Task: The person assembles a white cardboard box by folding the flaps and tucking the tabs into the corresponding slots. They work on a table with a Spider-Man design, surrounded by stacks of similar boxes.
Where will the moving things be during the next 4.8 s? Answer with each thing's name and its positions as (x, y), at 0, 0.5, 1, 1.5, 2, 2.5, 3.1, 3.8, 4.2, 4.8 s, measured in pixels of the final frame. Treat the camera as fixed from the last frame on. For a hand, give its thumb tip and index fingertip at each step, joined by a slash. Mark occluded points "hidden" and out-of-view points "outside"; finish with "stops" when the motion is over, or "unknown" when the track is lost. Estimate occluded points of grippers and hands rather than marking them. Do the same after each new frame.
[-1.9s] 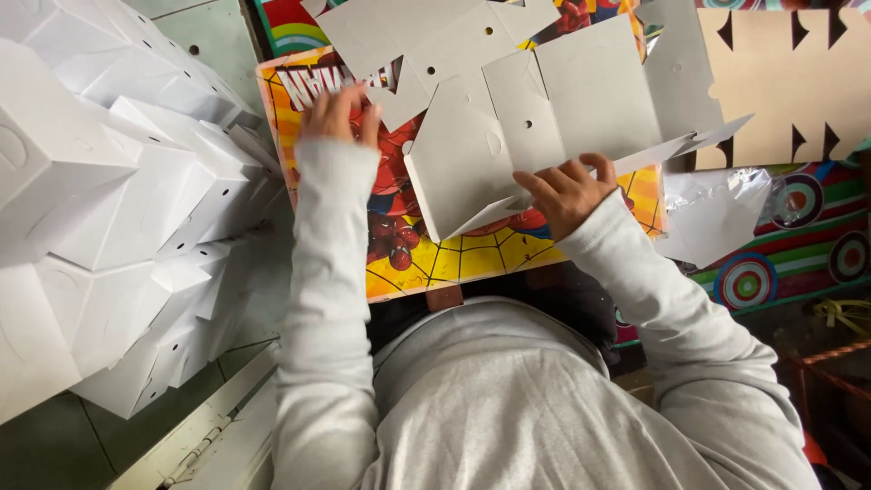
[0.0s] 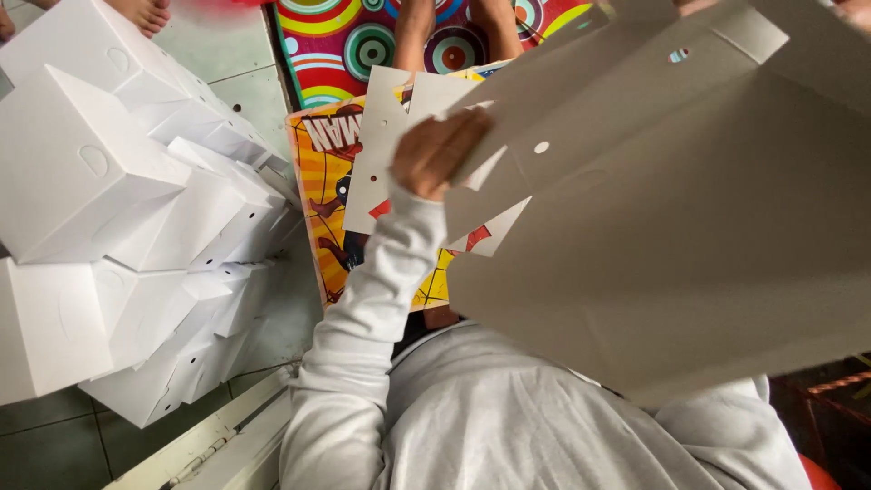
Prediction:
white cardboard box with creased flaps: (640, 191) (478, 176) (481, 192) (482, 201) (479, 189) (479, 189) (485, 197) (487, 181) (487, 176) (484, 186)
flat white die-cut box blank: (401, 129) (444, 95) (448, 110) stops
left hand: (454, 180)/(484, 126) (399, 220)/(429, 209) (405, 243)/(425, 231) (462, 285)/(466, 242) (514, 256)/(498, 239) (523, 258)/(500, 236) (455, 286)/(488, 235) (495, 229)/(476, 232) (494, 242)/(481, 179) (458, 215)/(461, 184)
right hand: outside (634, 141)/(651, 110) (538, 298)/(530, 266) (539, 265)/(537, 260) (531, 249)/(552, 213) (531, 259)/(548, 215) (566, 255)/(576, 246) (517, 238)/(517, 223) (500, 248)/(502, 223) (495, 235)/(502, 190)

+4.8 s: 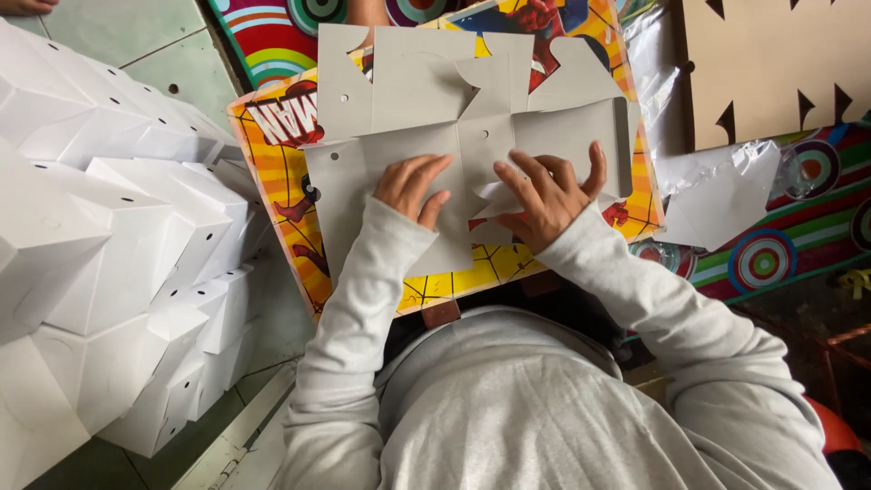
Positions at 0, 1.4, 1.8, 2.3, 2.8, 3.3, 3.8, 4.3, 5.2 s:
white cardboard box with creased flaps: (476, 161) (489, 157) (489, 150) (491, 150) (495, 137) (485, 132) (492, 126) (496, 125) (499, 122)
left hand: (450, 198)/(449, 161) (423, 228)/(419, 194) (429, 202)/(420, 170) (447, 210)/(423, 173) (377, 208)/(384, 177) (378, 231)/(397, 224) (405, 234)/(412, 228) (412, 217)/(391, 183) (413, 223)/(380, 174)
right hand: (494, 215)/(498, 164) (490, 212)/(484, 195) (478, 203)/(471, 199) (480, 216)/(460, 206) (470, 201)/(455, 174) (501, 178)/(509, 177) (444, 200)/(444, 195) (436, 220)/(422, 220) (428, 220)/(411, 220)

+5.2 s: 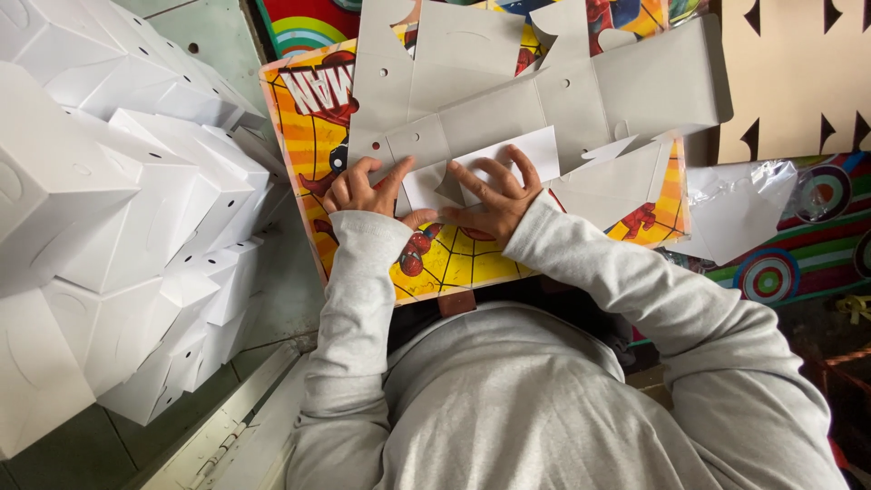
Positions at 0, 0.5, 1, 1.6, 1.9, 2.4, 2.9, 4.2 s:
white cardboard box with creased flaps: (538, 120) (547, 122) (548, 133) (545, 151) (546, 152) (554, 151) (545, 141) (532, 130)
left hand: (437, 213)/(409, 161) (447, 221)/(409, 167) (453, 269)/(454, 247) (473, 244)/(470, 229) (472, 227)/(467, 221) (467, 213)/(473, 201) (489, 201)/(489, 204) (522, 198)/(520, 199)
right hand: (455, 212)/(439, 211) (490, 211)/(489, 183) (509, 220)/(515, 223) (612, 181)/(633, 154) (591, 190)/(610, 154) (586, 196)/(592, 206) (565, 192)/(561, 204) (536, 177)/(545, 202)

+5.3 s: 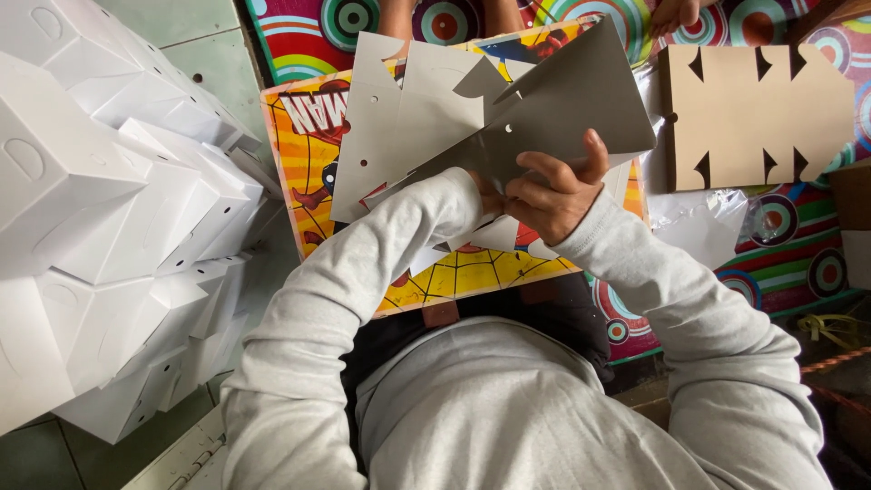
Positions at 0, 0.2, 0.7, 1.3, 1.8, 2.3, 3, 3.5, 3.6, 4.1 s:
white cardboard box with creased flaps: (510, 139) (510, 139) (508, 140) (501, 149) (499, 147) (499, 133) stops
left hand: (513, 194)/(504, 196) (515, 197)/(502, 195) (510, 192)/(498, 198) (431, 262)/(413, 235) (424, 256)/(432, 255) (459, 215)/(453, 219) (473, 212)/(459, 214) (475, 211)/(459, 215) (478, 216)/(462, 217) (452, 233)/(448, 219)
right hand: (501, 191)/(506, 204) (500, 195)/(507, 204) (503, 206)/(483, 210) (509, 191)/(517, 197) (529, 173)/(519, 198) (513, 172)/(502, 193) (508, 170)/(496, 182) (501, 175)/(476, 187) (504, 172)/(476, 184) (498, 182)/(478, 194)

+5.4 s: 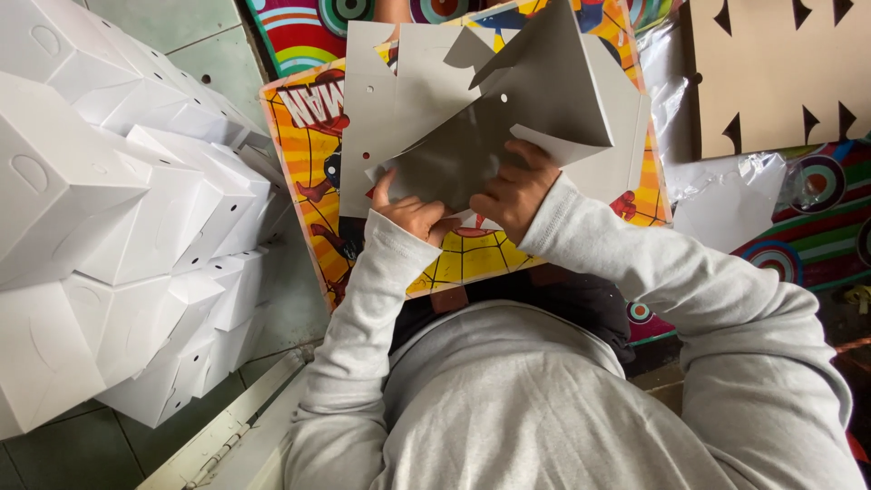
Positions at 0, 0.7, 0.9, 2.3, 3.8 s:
white cardboard box with creased flaps: (493, 125) (497, 121) (496, 118) (512, 134) (527, 111)
left hand: (460, 218)/(444, 217) (473, 210)/(457, 216) (475, 207)/(460, 215) (491, 194)/(488, 182) (515, 175)/(502, 174)
right hand: (477, 191)/(491, 206) (499, 176)/(490, 172) (499, 179)/(500, 187) (521, 209)/(537, 179) (560, 166)/(557, 176)

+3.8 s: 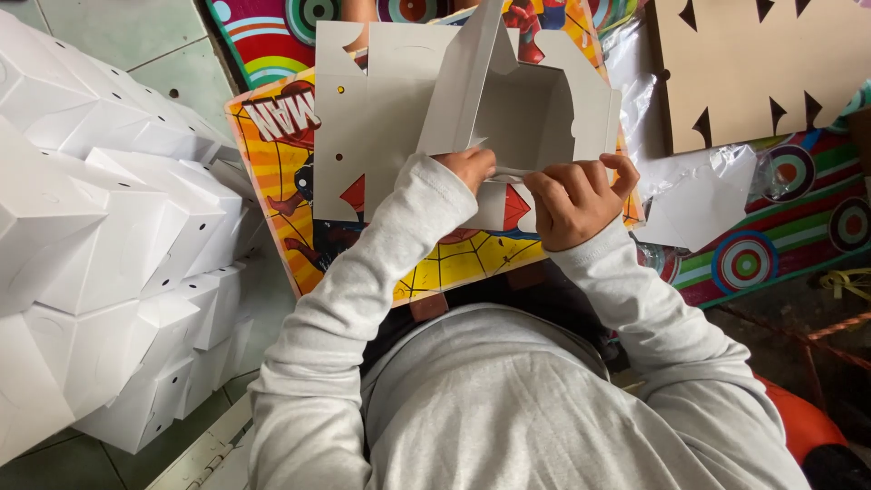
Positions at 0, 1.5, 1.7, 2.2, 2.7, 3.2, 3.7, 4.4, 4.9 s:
white cardboard box with creased flaps: (501, 116) (499, 114) (500, 114) (495, 107) (490, 115) (485, 126) (492, 130) (489, 125) (492, 116)
left hand: (492, 180)/(480, 179) (502, 174)/(499, 178) (502, 176)/(502, 179) (498, 182)/(507, 182) (485, 180)/(511, 166) (445, 204)/(435, 202) (473, 189)/(448, 189) (475, 185)/(447, 188) (485, 187)/(454, 181)
right hand: (536, 170)/(533, 180) (523, 180)/(530, 182) (524, 178)/(534, 180) (506, 185)/(516, 180) (511, 187)/(527, 186) (499, 189)/(511, 192) (495, 173)/(505, 179) (494, 182)/(504, 185) (479, 191)/(481, 165)

